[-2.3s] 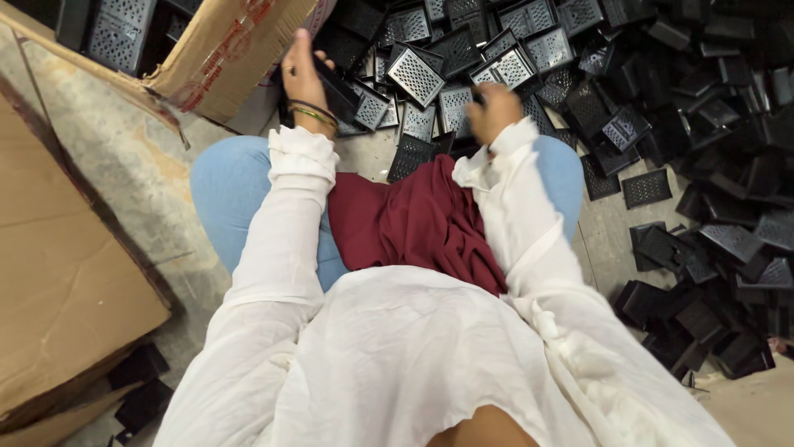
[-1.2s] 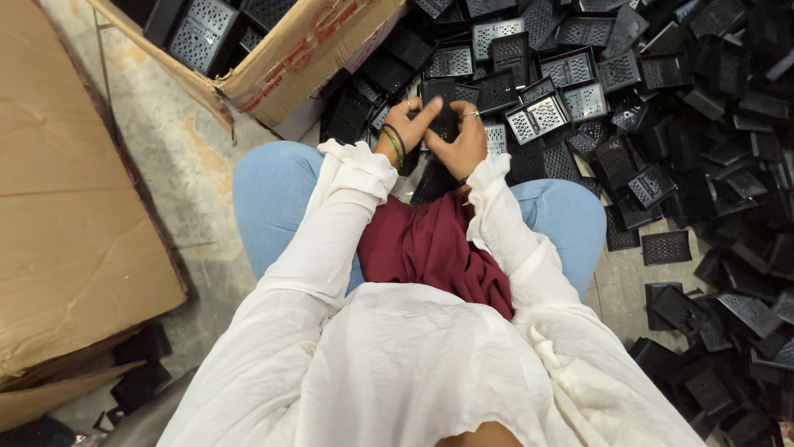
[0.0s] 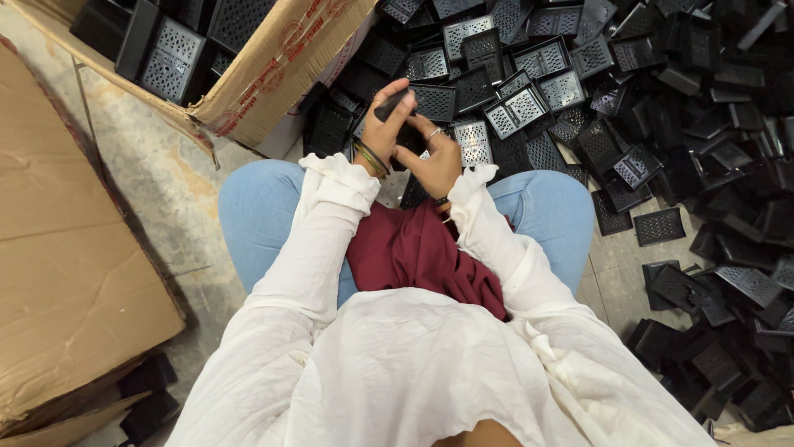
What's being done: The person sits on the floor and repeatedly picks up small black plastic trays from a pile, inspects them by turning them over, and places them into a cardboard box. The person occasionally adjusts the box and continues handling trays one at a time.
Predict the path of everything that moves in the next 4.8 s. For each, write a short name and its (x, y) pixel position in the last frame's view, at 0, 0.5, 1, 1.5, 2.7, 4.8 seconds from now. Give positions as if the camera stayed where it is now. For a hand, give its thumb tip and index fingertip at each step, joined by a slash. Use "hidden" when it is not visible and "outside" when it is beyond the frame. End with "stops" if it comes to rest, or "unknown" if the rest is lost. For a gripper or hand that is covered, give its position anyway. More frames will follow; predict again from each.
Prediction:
black plastic perforated tray: (403, 124) (394, 105) hidden hidden hidden hidden
black plastic perforated tray: hidden hidden hidden (376, 127) (411, 117) hidden
left hand: (397, 95)/(405, 82) (392, 84)/(381, 77) (241, 4)/outside (380, 88)/(349, 76) (378, 87)/(402, 95) outside
right hand: (395, 150)/(407, 117) (427, 123)/(426, 113) (380, 158)/(384, 143) (392, 161)/(388, 147) (400, 136)/(424, 99) (372, 163)/(370, 152)

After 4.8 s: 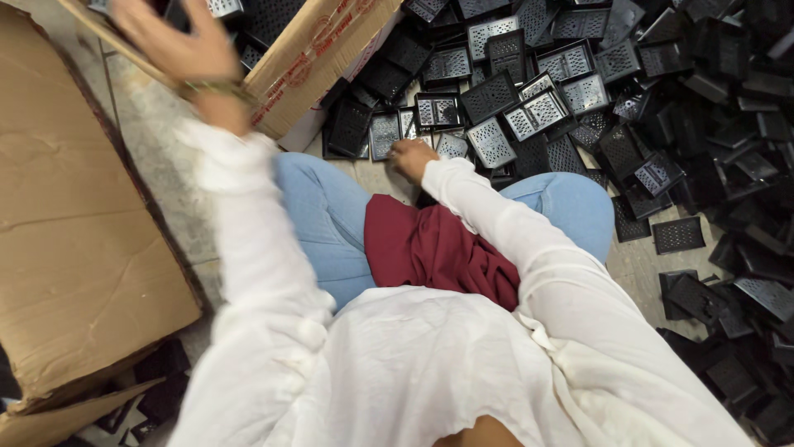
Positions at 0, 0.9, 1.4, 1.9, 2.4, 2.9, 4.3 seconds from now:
black plastic perforated tray: hidden (395, 117) (393, 128) (392, 133) (396, 134) (421, 146) (418, 127)
left hand: outside (387, 81)/(386, 74) (391, 90)/(386, 86) (394, 88)/(388, 88) (401, 87)/(394, 86) (431, 105)/(436, 110) (366, 84)/(414, 84)
right hand: (387, 160)/(385, 149) (536, 115)/(572, 80) (526, 92)/(533, 81) (452, 117)/(491, 80) (477, 180)/(480, 163) (443, 143)/(449, 129) (410, 154)/(424, 124)

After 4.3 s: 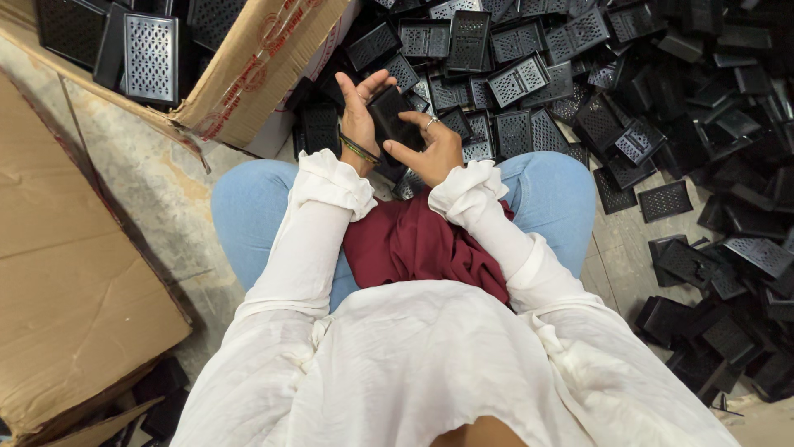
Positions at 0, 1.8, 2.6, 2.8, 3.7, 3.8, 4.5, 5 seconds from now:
black plastic perforated tray: (393, 118) hidden (157, 90) stops
black plastic perforated tray: hidden hidden (381, 101) (378, 103) (401, 120) (392, 113) (395, 119) (399, 110)
right hand: (388, 147)/(399, 114) (406, 174)/(386, 143) (400, 136)/(408, 100) (414, 177)/(406, 157) (408, 136)/(419, 107) (401, 128)/(409, 103) (383, 143)/(392, 112) (413, 110)/(422, 84)

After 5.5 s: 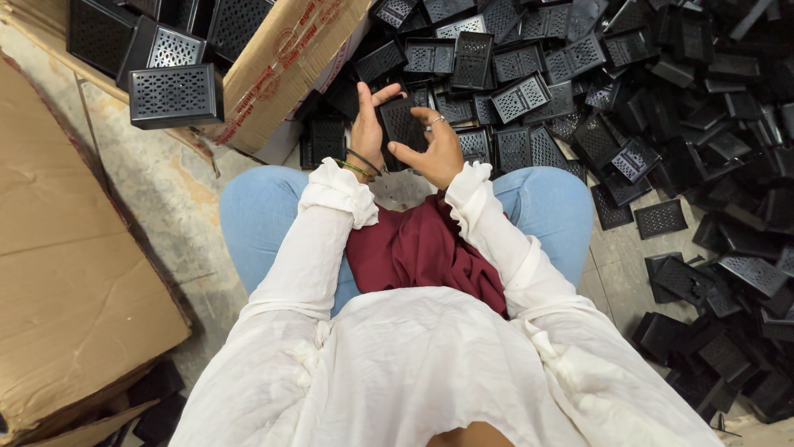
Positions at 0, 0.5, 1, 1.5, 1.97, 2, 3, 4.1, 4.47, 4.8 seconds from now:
black plastic perforated tray: (403, 129) (392, 123) (397, 128) (389, 122) (264, 13) outside hidden hidden hidden hidden
black plastic perforated tray: hidden hidden hidden hidden hidden hidden hidden (386, 147) (382, 146) (417, 121)
left hand: (356, 87)/(396, 87) (341, 85)/(381, 80) (372, 93)/(392, 87) (378, 90)/(389, 75) (252, 129)/(151, 117) (250, 122)/(154, 108) (306, 114)/(277, 93) (391, 102)/(389, 100) (390, 105)/(389, 104) (410, 110)/(415, 119)
right hand: (393, 148)/(412, 110) (393, 146)/(405, 114) (390, 156)/(399, 124) (416, 132)/(410, 118) (312, 24)/(310, 17) (298, 14)/(297, 6) (390, 114)/(401, 124) (474, 105)/(495, 90) (465, 186)/(460, 178) (453, 118)/(459, 106)

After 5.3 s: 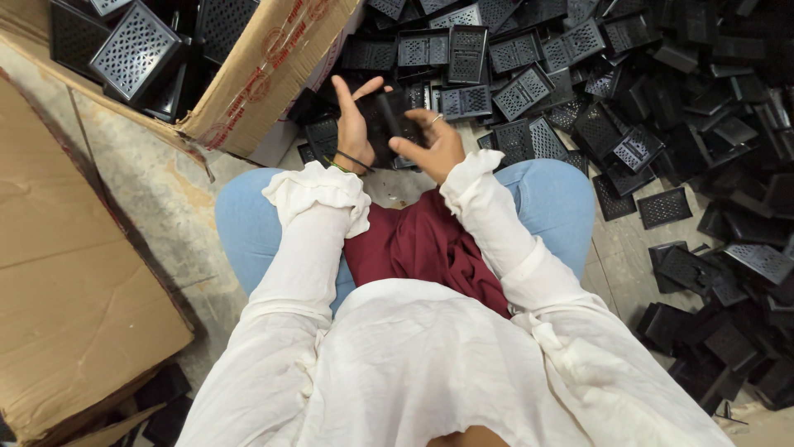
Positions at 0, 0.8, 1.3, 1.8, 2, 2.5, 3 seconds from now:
small open cardboard box with red print: (201, 72) (201, 72) (201, 72) (201, 72) (236, 44) outside outside
black plastic perforated tray: (135, 51) (135, 51) (135, 51) (135, 51) (135, 51) (122, 49) (55, 62)
black plastic perforated tray: (387, 122) (381, 116) (265, 8) hidden hidden hidden hidden
left hand: (340, 82)/(386, 82) (362, 83)/(378, 71) outside (200, 17)/(182, 12) (243, 108)/(214, 83) (274, 69)/(232, 61) (292, 64)/(253, 74)
right hand: (394, 143)/(405, 112) (407, 133)/(407, 115) (426, 126)/(430, 111) (390, 129)/(392, 122) (347, 122)/(345, 118) (320, 124)/(315, 139) (335, 122)/(300, 124)

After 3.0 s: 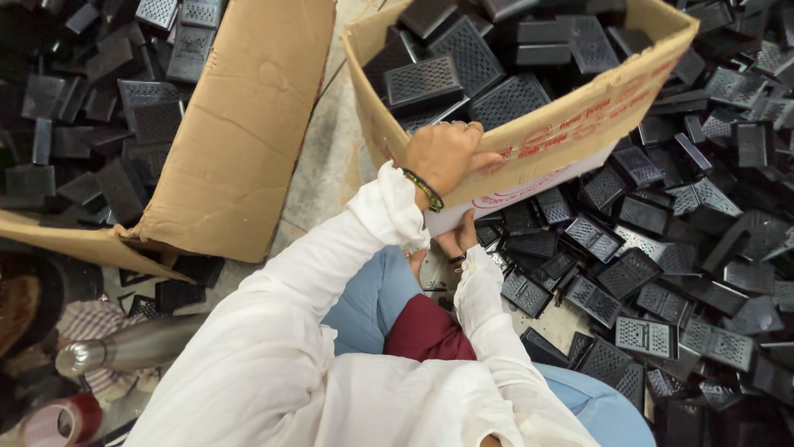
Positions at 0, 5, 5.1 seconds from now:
small open cardboard box with red print: (515, 106) hidden (17, 66)

